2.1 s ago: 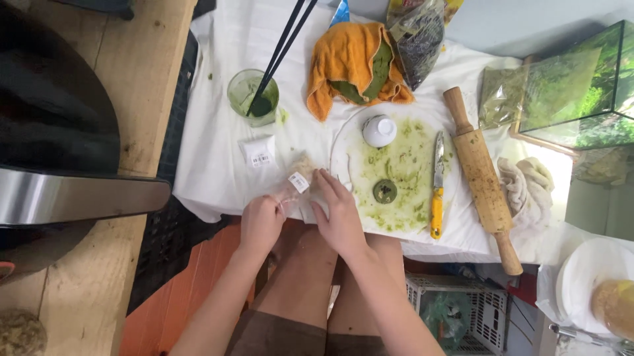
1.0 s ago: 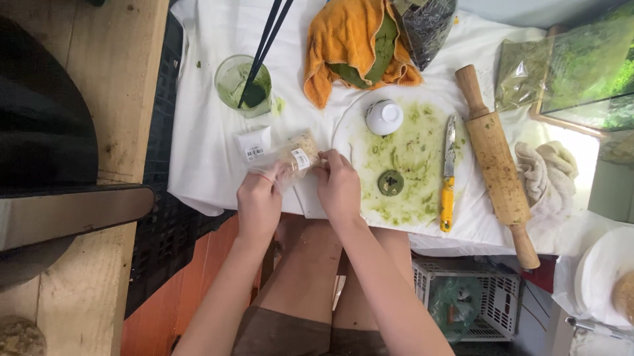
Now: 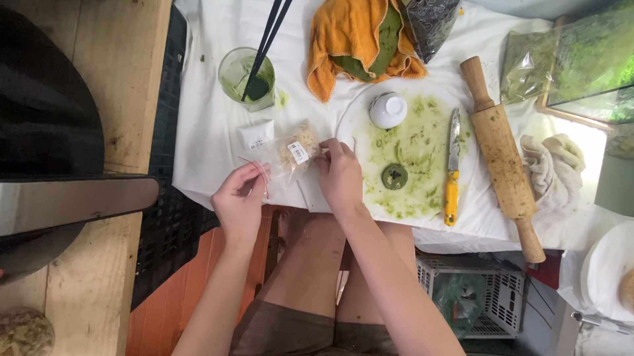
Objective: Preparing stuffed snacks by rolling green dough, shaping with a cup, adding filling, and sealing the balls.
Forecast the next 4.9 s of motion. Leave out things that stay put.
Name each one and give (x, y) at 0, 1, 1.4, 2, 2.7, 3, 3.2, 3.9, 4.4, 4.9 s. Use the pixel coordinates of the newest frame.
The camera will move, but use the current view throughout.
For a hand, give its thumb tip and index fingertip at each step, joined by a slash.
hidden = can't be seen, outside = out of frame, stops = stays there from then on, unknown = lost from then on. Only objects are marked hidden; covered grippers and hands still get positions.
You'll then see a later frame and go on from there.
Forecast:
pinch of almond flakes: hidden (385, 190) (397, 175) (401, 175) (410, 176) (411, 173) (415, 174) (422, 181) (403, 174) (415, 179)
left hand: (263, 177)/(257, 163) (379, 190)/(372, 175) (392, 177)/(385, 163) (395, 176)/(388, 161) (402, 175)/(394, 162) (404, 176)/(396, 163) (401, 174)/(392, 160) (405, 178)/(398, 161) (398, 177)/(395, 163) (407, 184)/(403, 170)
right hand: (320, 158)/(322, 146) (391, 190)/(390, 188) (420, 176)/(424, 174) (419, 172)/(423, 170) (414, 180)/(415, 181) (414, 179)/(415, 181) (419, 179)/(419, 180) (425, 185)/(427, 186) (420, 182)/(427, 181) (414, 187)/(418, 185)

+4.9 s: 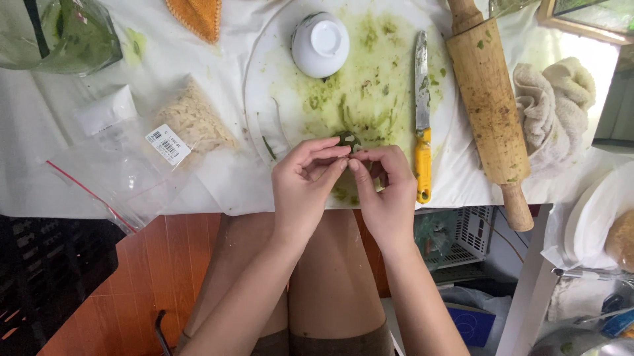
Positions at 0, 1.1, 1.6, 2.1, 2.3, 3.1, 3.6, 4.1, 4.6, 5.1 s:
clear zip bag of almond flakes: (154, 151) (154, 151) (154, 151) (154, 151) (154, 151) (154, 151) (154, 151) (154, 151) (154, 151) (165, 143)
knife with yellow handle: (423, 123) (423, 123) (423, 123) (423, 123) (423, 123) (423, 123) (421, 123) (410, 121) (405, 121) (406, 118)
left hand: (342, 160)/(337, 139) (321, 150)/(316, 129) (331, 155)/(327, 135) (329, 152)/(329, 131) (325, 147)/(326, 127) (336, 135)/(333, 120) (333, 161)/(340, 134) (330, 177)/(324, 133) (97, 247)/(78, 235) (146, 175)/(147, 147)
right hand: (353, 162)/(358, 158) (359, 165)/(364, 161) (362, 161)/(370, 156) (363, 163)/(369, 162) (362, 166)/(367, 165) (371, 170)/(374, 169) (399, 165)/(422, 138) (405, 160)/(422, 135) (408, 155)/(420, 138) (411, 155)/(417, 140)

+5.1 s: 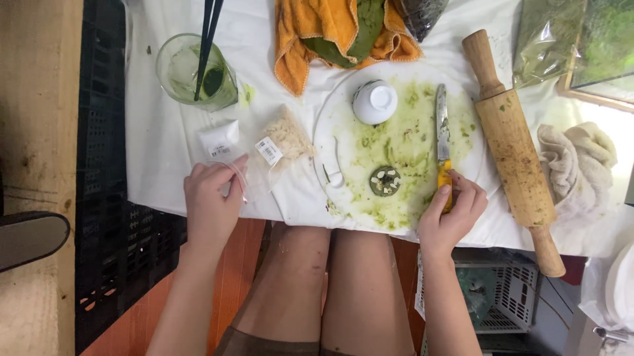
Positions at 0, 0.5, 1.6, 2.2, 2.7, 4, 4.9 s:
left hand: (244, 176)/(249, 156) (263, 172)/(258, 162) (396, 184)/(396, 182) (400, 178)/(404, 177) (398, 179)/(401, 176) (398, 183)/(403, 187) (391, 178)/(383, 178)
right hand: (447, 185)/(453, 174) (447, 185)/(452, 173) (400, 188)/(401, 179) (406, 186)/(407, 175) (403, 186)/(404, 177) (416, 180)/(420, 181) (401, 188)/(405, 182)

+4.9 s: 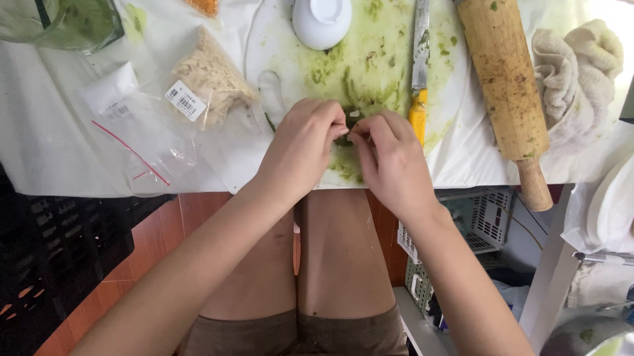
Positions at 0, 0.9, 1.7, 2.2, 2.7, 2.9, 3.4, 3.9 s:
left hand: (344, 127)/(335, 129) (328, 138)/(336, 131) (326, 145)/(337, 137) (335, 147)/(341, 132) (313, 149)/(317, 124) (297, 155)/(303, 128) (297, 151)/(296, 122) (294, 151)/(291, 124)
right hand: (358, 139)/(362, 132) (359, 140)/(356, 128) (359, 126)/(355, 119) (359, 138)/(360, 125) (357, 165)/(355, 150) (342, 180)/(338, 159) (337, 180)/(333, 156) (336, 162)/(349, 157)

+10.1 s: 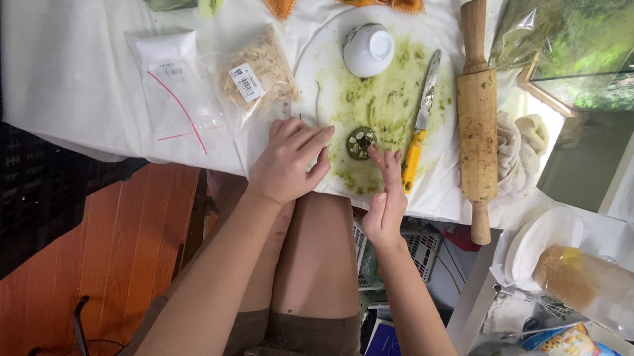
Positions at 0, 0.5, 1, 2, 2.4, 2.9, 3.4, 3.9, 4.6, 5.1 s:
right hand: (379, 191)/(388, 149) (392, 191)/(399, 151) (379, 185)/(387, 146) (373, 185)/(389, 146) (379, 182)/(401, 153) (370, 162)/(387, 146) (372, 158)/(385, 140) (365, 152)/(369, 132) (379, 160)/(382, 135) (360, 175)/(359, 151)

